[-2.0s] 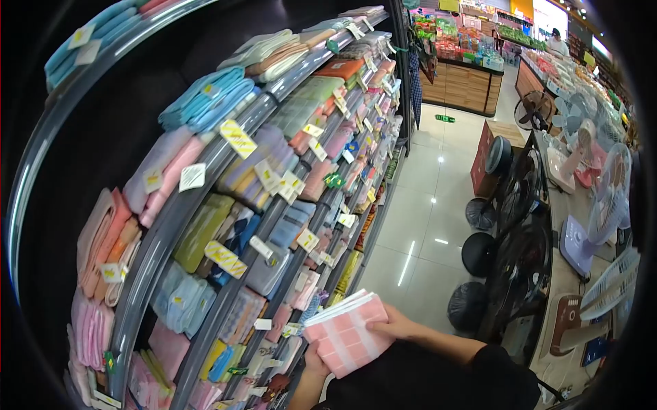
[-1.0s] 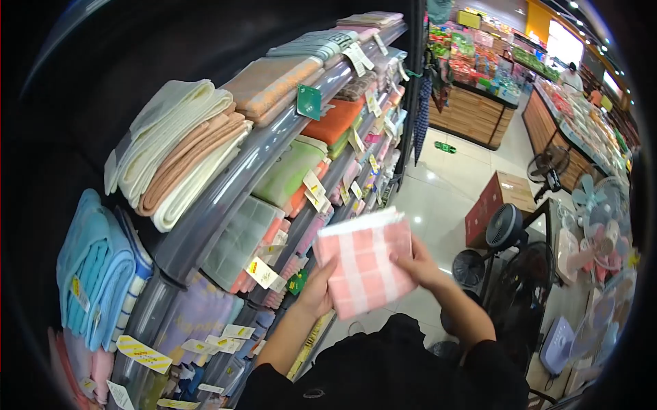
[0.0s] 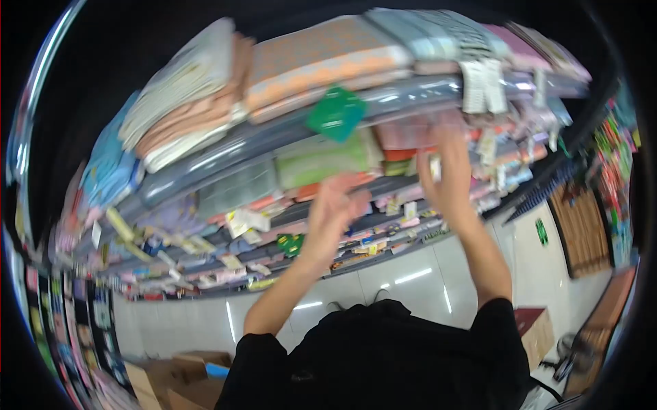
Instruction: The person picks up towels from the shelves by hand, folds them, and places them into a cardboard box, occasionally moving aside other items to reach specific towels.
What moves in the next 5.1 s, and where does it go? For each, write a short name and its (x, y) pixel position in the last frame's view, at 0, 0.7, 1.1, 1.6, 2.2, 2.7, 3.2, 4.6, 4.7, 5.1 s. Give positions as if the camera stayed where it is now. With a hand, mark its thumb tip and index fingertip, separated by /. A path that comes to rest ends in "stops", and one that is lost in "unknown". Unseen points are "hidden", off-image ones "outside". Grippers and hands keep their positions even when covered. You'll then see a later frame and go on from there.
bright pink towel with gray stripes: hidden (232, 401) (232, 401) (232, 401) (239, 393) (240, 391) (174, 405) (143, 336) (143, 328) (147, 341)
pink and white checked towel: hidden hidden hidden hidden hidden hidden outside (144, 351) (145, 350) (138, 359)
left hand: (352, 201)/(351, 176) (208, 375)/(215, 358) (204, 409)/outside (198, 402)/(202, 402) (235, 402)/(236, 408) (236, 397)/(238, 397) outside (152, 355)/(149, 351) (150, 357)/(148, 353) (152, 362)/(155, 350)
right hand: (417, 163)/(426, 142) (226, 381)/(212, 369) (214, 370)/(209, 367) (191, 357)/(191, 355) (193, 336)/(194, 333) (195, 353)/(197, 349) (160, 387)/(165, 390) (141, 346)/(136, 338) (138, 337)/(137, 329) (137, 365)/(127, 347)

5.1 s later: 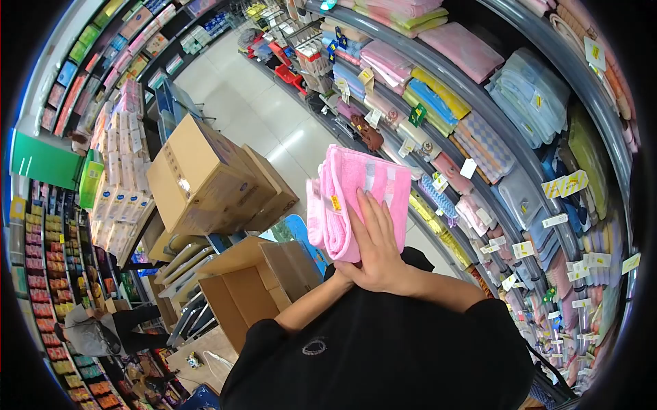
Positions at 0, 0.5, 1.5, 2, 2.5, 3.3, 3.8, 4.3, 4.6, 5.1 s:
bright pink towel with gray stripes: (364, 200) (360, 211) (461, 45) (462, 51) (471, 50) stops
pink and white checked towel: (316, 213) (301, 201) hidden hidden hidden hidden hidden hidden hidden hidden
pale peach towel: (307, 309) (307, 309) (307, 309) (307, 309) (307, 309) (307, 309) (315, 307) (315, 307) (307, 311) (352, 281)
left hand: (333, 235)/(347, 213) (315, 259)/(333, 210) (446, 18)/(442, 17) (458, 25)/(453, 18) (420, 113)/(432, 143) (353, 243)/(354, 252) (317, 247)/(322, 252) (335, 258)/(338, 256) (334, 265)/(334, 263) (370, 244)/(358, 264)
right hand: (342, 256)/(356, 203) (393, 223)/(388, 202) (497, 53)/(508, 44) (490, 47)/(496, 42) (362, 133)/(400, 124) (316, 284)/(318, 303) (300, 306)/(296, 300) (305, 311)/(302, 304) (299, 320)/(296, 316) (304, 259)/(301, 271)

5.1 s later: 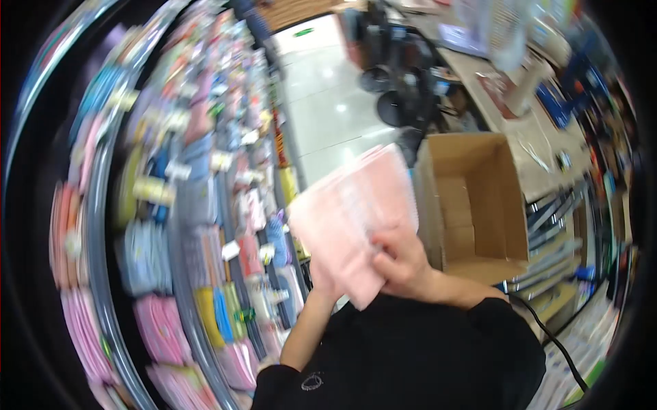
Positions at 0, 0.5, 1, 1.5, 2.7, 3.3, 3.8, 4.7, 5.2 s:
pale peach towel: (354, 220) (277, 356) (248, 387) (253, 372) (266, 361) (243, 373) (243, 368) (240, 356) (239, 354)
left hand: (319, 248)/(344, 233) (284, 366)/(253, 349) (245, 408)/(244, 385) (250, 387)/(249, 372) (266, 377)/(264, 371) (225, 383)/(229, 375) (233, 382)/(234, 380) (226, 361)/(219, 359) (226, 359)/(217, 359)
right hand: (377, 266)/(380, 258) (278, 361)/(268, 341) (263, 386)/(252, 394) (269, 364)/(253, 379) (254, 350)/(250, 348) (219, 363)/(215, 361) (223, 362)/(216, 355) (330, 339)/(330, 335) (332, 337)/(330, 333)

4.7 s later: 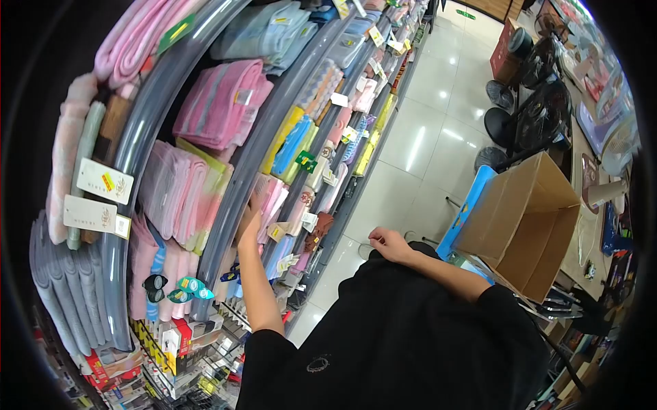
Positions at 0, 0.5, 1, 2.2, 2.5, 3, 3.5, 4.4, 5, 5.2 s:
pale peach towel: (267, 200) (262, 199) (264, 196) (257, 211) stops
left hand: (253, 193)/(240, 189) (252, 192)/(235, 189) (261, 189)/(240, 189) (309, 301)/(283, 299) (323, 311)/(301, 304) (201, 340)/(162, 328) unknown
right hand: (372, 241)/(373, 238) (382, 238)/(380, 234) (400, 244)/(398, 240) (349, 274)/(346, 268) (327, 257)/(322, 248) (329, 178)/(316, 165) outside unknown

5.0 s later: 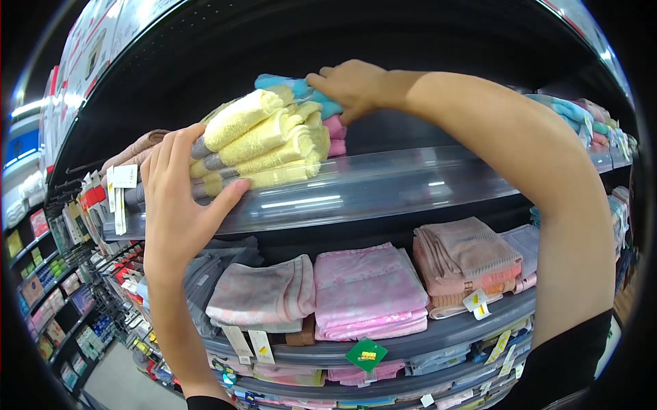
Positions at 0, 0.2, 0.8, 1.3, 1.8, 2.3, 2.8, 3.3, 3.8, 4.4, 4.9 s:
stack of blue and pink towels: (310, 113) (344, 109) (462, 105) (463, 111) (441, 108) hidden hidden hidden hidden hidden hidden
left hand: (238, 182)/(205, 131) (238, 182)/(204, 130) (244, 175)/(216, 121) (268, 151)/(248, 119) (287, 199)/(236, 139) outside/(235, 400) outside outside outside outside outside
right hand: (343, 119)/(320, 84) (385, 108)/(358, 72) (521, 110)/(487, 65) (470, 117)/(459, 63) (465, 77)/(459, 50) outside outside outside outside outside outside

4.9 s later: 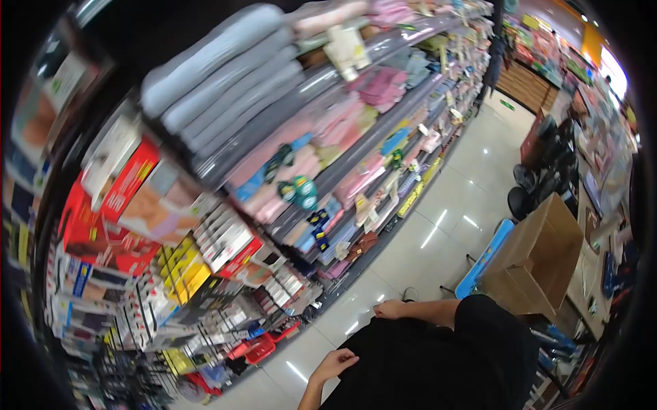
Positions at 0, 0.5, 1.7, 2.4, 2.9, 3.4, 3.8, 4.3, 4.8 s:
left hand: (356, 358)/(355, 359) (406, 309)/(405, 307) (467, 174)/(464, 178) (501, 142)/(498, 144) (519, 132)/(518, 132) (520, 118)/(520, 118) (513, 99)/(513, 99) (511, 88)/(511, 88) (520, 82)/(520, 81)
right hand: (376, 318)/(379, 315) (421, 274)/(423, 274) (472, 206)/(472, 207) (503, 168)/(503, 171) (519, 175)/(518, 177) (523, 158)/(522, 162) (516, 130)/(516, 133) (515, 101)/(515, 104) (517, 102)/(517, 105)

